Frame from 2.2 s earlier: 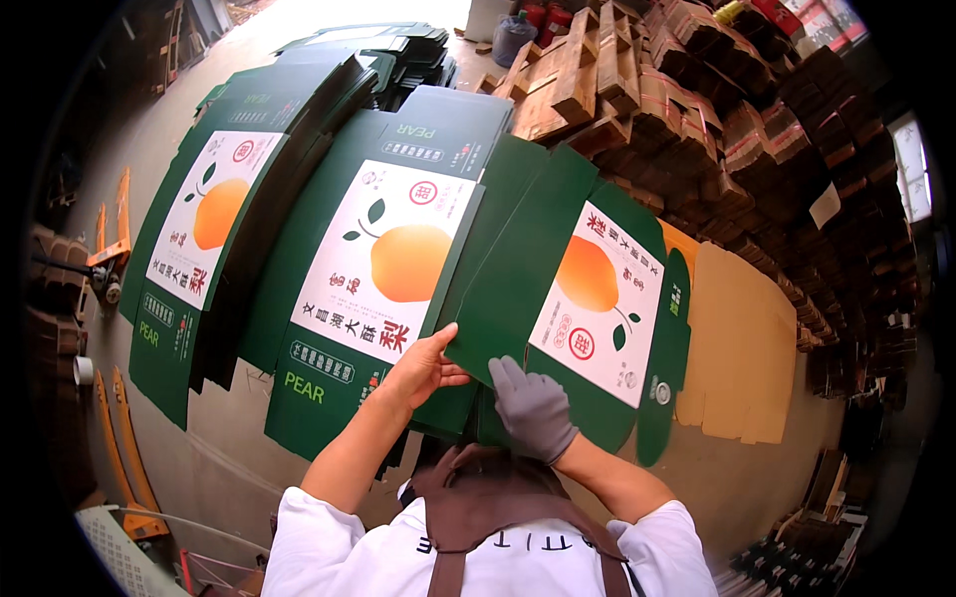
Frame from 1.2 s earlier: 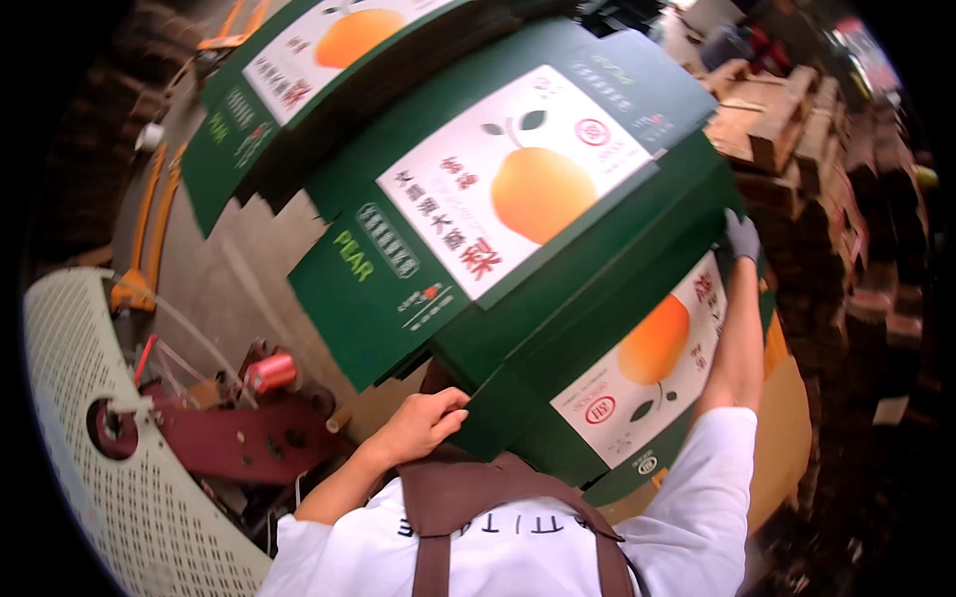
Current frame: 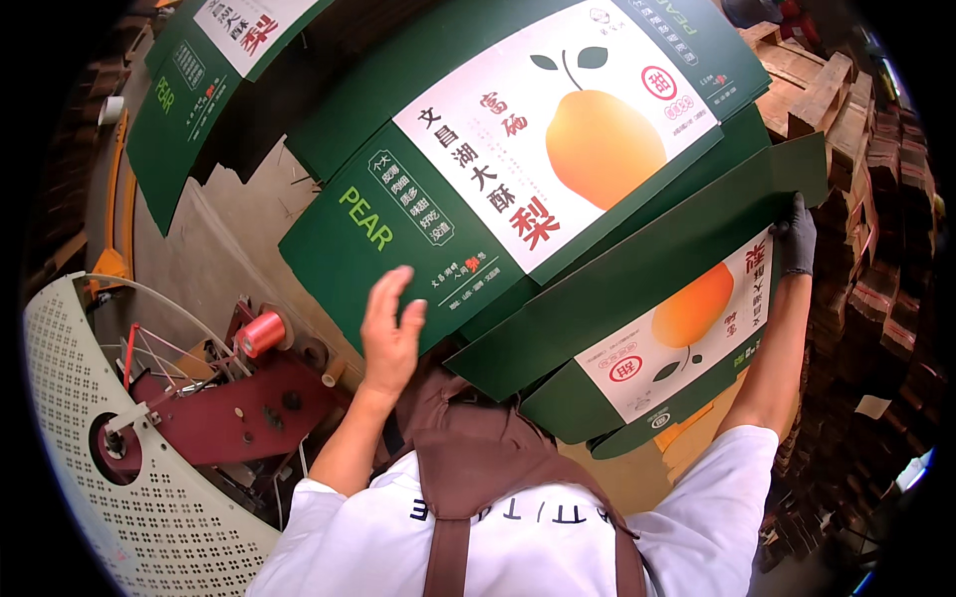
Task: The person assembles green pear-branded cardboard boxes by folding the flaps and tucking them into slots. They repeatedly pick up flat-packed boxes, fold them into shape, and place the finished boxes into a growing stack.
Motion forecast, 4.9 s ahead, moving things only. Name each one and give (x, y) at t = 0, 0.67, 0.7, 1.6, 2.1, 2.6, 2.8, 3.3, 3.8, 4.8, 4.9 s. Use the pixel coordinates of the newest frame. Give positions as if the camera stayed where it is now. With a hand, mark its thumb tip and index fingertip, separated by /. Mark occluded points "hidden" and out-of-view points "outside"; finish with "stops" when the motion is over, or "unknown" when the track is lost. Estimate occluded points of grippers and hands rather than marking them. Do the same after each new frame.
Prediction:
green pear-print box lid sheet with rounded flaps and brown back: (680, 319) (688, 311) (690, 311) (697, 308) (693, 309) (684, 298) (687, 299) (680, 299) (680, 298) (676, 305) (673, 306)
left hand: (418, 305)/(395, 273) (509, 318)/(525, 295) (509, 318)/(525, 294) (510, 317)/(530, 286) (507, 318)/(530, 287) (506, 319)/(528, 288) (505, 320)/(527, 290) (505, 319)/(524, 293) (502, 322)/(522, 294) (642, 221)/(665, 194) (655, 213)/(676, 184)
right hand: (798, 194)/(788, 204) (790, 203)/(795, 176) (791, 203)/(796, 175) (791, 202)/(797, 173) (786, 204)/(795, 173) (775, 165)/(773, 183) (775, 171)/(773, 188) (766, 171)/(764, 188) (763, 171)/(760, 186) stops

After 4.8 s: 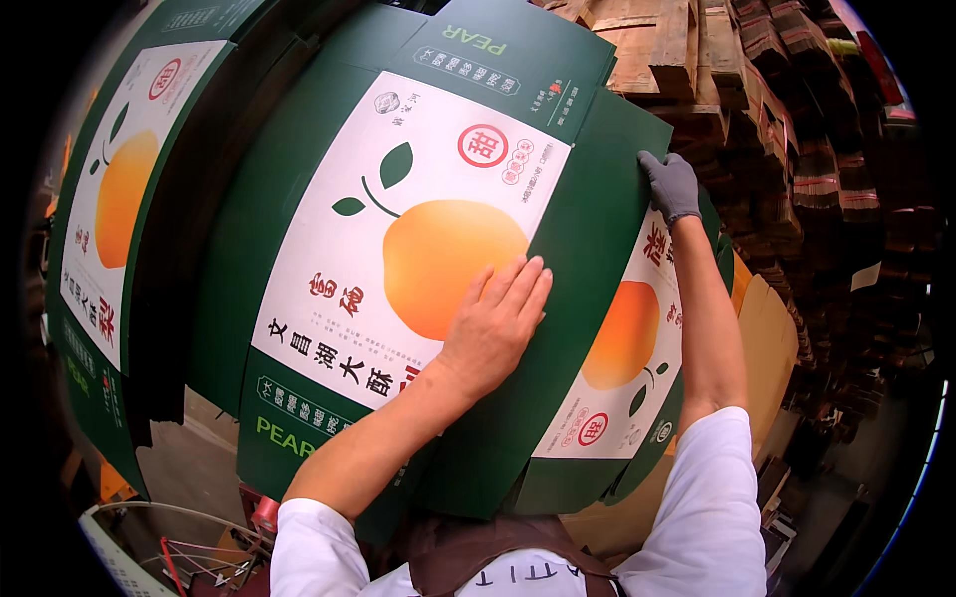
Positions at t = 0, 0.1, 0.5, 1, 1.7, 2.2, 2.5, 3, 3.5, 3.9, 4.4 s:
left hand: (529, 321)/(538, 281) (541, 298)/(550, 256) (533, 291)/(539, 250) (534, 291)/(538, 249) (500, 286)/(503, 255) (359, 341)/(347, 308) (363, 330)/(349, 296) (394, 413)/(396, 379) unknown
right hand: (641, 152)/(652, 173) (641, 154)/(652, 174) (654, 156)/(653, 161) (536, 204)/(556, 169) (475, 181)/(492, 138) (485, 209)/(511, 166) (424, 314)/(446, 262) (394, 362)/(427, 309) (411, 348)/(437, 296) (419, 338)/(443, 290) (188, 297)/(212, 291)

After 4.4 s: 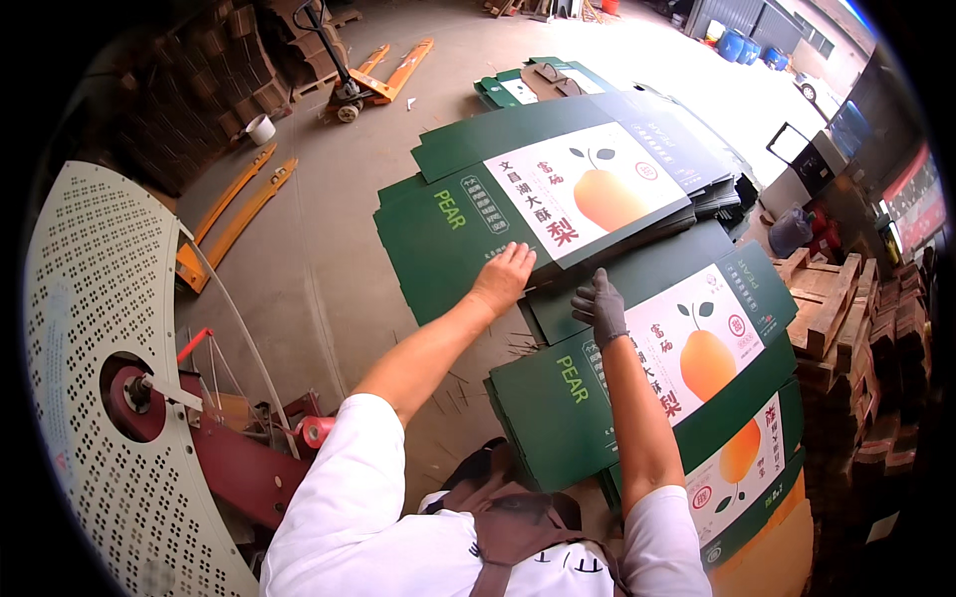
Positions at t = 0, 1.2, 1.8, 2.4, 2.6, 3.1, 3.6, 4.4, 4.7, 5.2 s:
green pear-print box lid sheet with rounded flaps and brown back: (777, 564) (777, 564) (777, 564) (777, 564) (753, 595) (750, 596) (747, 581) (780, 505) (747, 498) (720, 499)
green box body sheet with PEAR lettering: (592, 188) (696, 371) (691, 349) (699, 345) stops
left hand: (519, 271)/(529, 252) (636, 473)/(646, 464) (622, 448)/(643, 435) (644, 446)/(660, 435) (692, 550)/(697, 543) (713, 568)/(709, 565) (709, 586)/(706, 584) (730, 438)/(722, 463) (677, 459)/(670, 464) (655, 502)/(647, 499)
right hand: (601, 272)/(590, 281) (686, 438)/(684, 435) (676, 408)/(671, 419) (711, 566)/(706, 565) outside outside outside (738, 529)/(761, 506) (669, 537)/(687, 514) (794, 418)/(796, 420)

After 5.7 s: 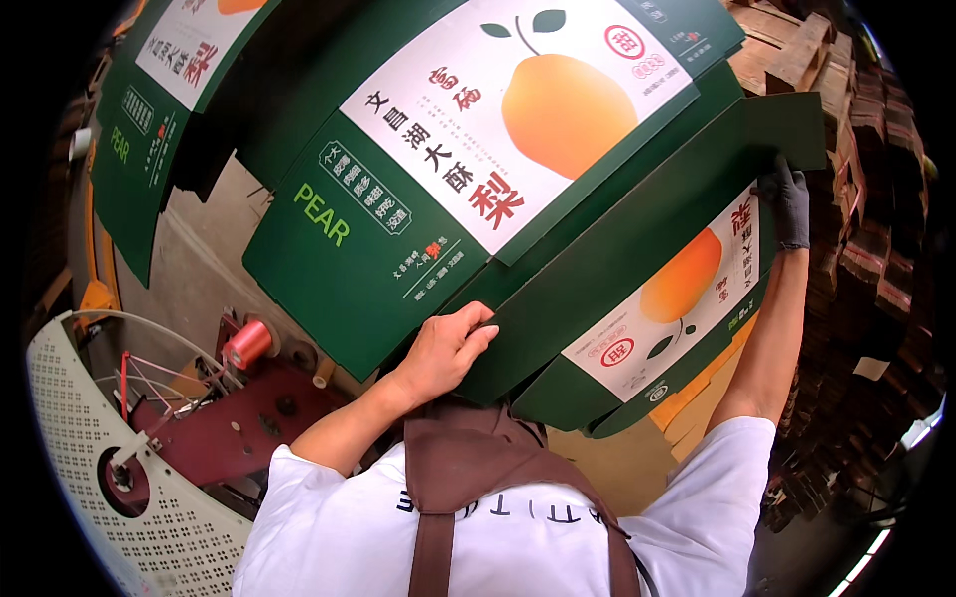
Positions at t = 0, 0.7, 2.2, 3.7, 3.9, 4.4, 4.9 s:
green pear-print box lid sheet with rounded flaps and brown back: (672, 290) (675, 269) stops
left hand: (493, 330)/(485, 329) (482, 303)/(488, 273) (477, 307)/(494, 273) (534, 245)/(545, 218) (618, 177)/(635, 151) (615, 168)/(632, 143) (621, 168)/(635, 146)
right hand: (778, 154)/(775, 162) (764, 128)/(766, 133) (751, 122)/(757, 133) (735, 128)/(749, 138) (734, 126)/(749, 137) (695, 122)/(719, 105) (653, 88)/(671, 72)

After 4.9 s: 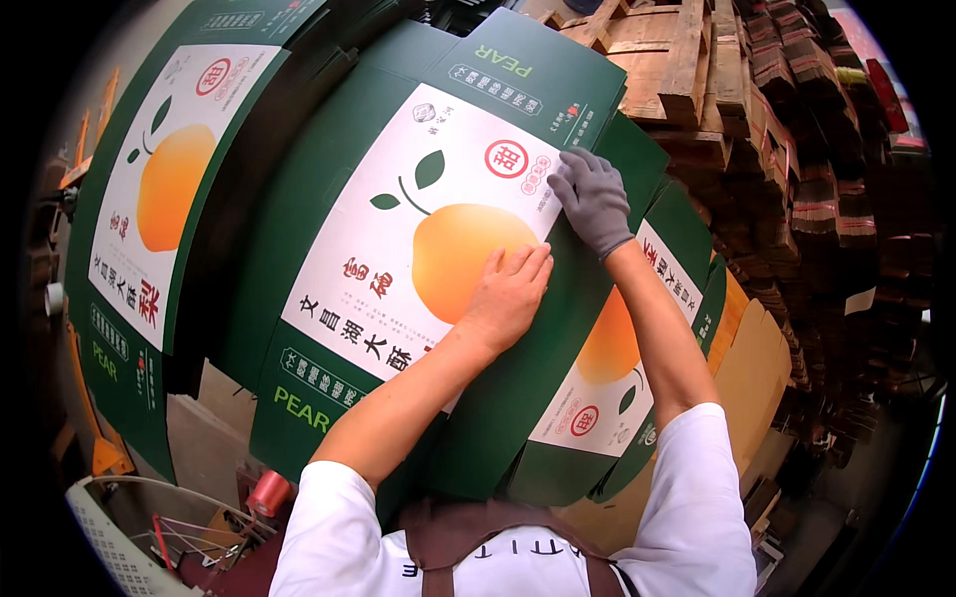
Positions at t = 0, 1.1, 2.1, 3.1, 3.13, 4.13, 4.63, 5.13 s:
green box body sheet with PEAR lettering: (164, 191) (164, 191) (139, 219) (111, 218) (120, 222) (543, 287) (468, 257) (408, 272)
green box body sheet with PEAR lettering: hidden hidden hidden hidden hidden (192, 169) (134, 156) (134, 156)
left hand: (536, 289)/(543, 262) (523, 401)/(532, 355) (188, 395)/(166, 363) (191, 495)/(161, 475) (204, 508)/(177, 489) (189, 336)/(160, 302) (247, 387)/(226, 355) (347, 445)/(325, 406)
right hand: (546, 187)/(559, 158) (521, 163)/(537, 131) (460, 256)/(482, 216) (157, 288)/(177, 298) (186, 308)/(204, 313) (599, 384)/(591, 365) (526, 356)/(522, 340) (470, 338)/(470, 327)

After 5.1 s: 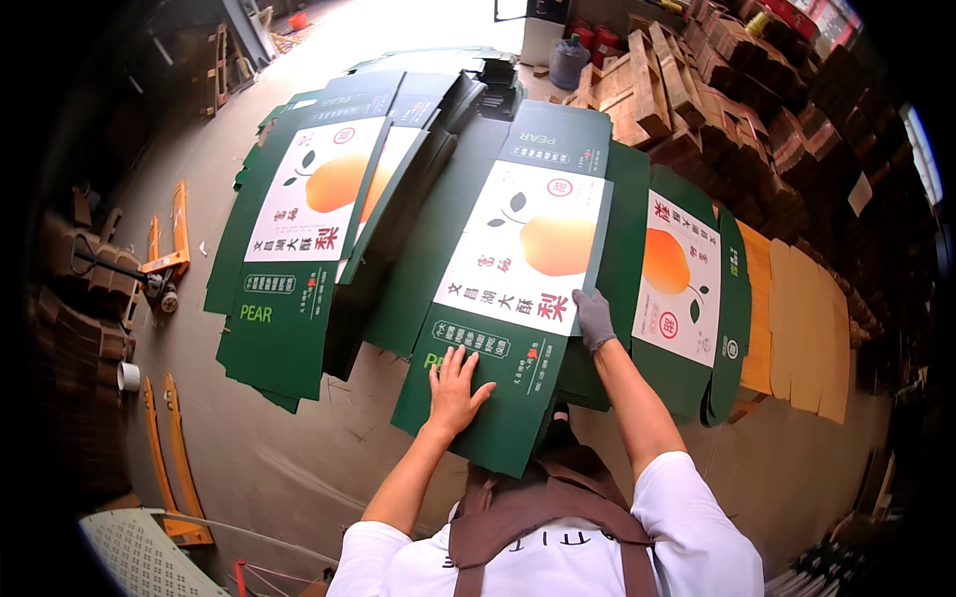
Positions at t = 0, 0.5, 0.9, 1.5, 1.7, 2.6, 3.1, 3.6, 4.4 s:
green pear-print box lid sheet with rounded flaps and brown back: (808, 328) (808, 328) (820, 344) (821, 343) (807, 346) (780, 254) (731, 279) (692, 294) (684, 282)
green box body sheet with PEAR lettering: (529, 243) (548, 229) stops
left hand: (495, 388)/(476, 355) (531, 388)/(513, 355) (741, 377)/(736, 370) (761, 358)/(758, 358) (762, 367)/(760, 366) (655, 262)/(674, 289) (614, 372)/(614, 372) (596, 377)/(589, 378) (582, 369)/(579, 337)
right hand: (576, 292)/(574, 289) (617, 296)/(612, 304) (770, 390)/(774, 391) (781, 413)/(770, 415) (806, 453)/(792, 442) (732, 319)/(736, 282) (692, 230)/(692, 223) (681, 172)/(687, 176) (661, 154)/(668, 153)

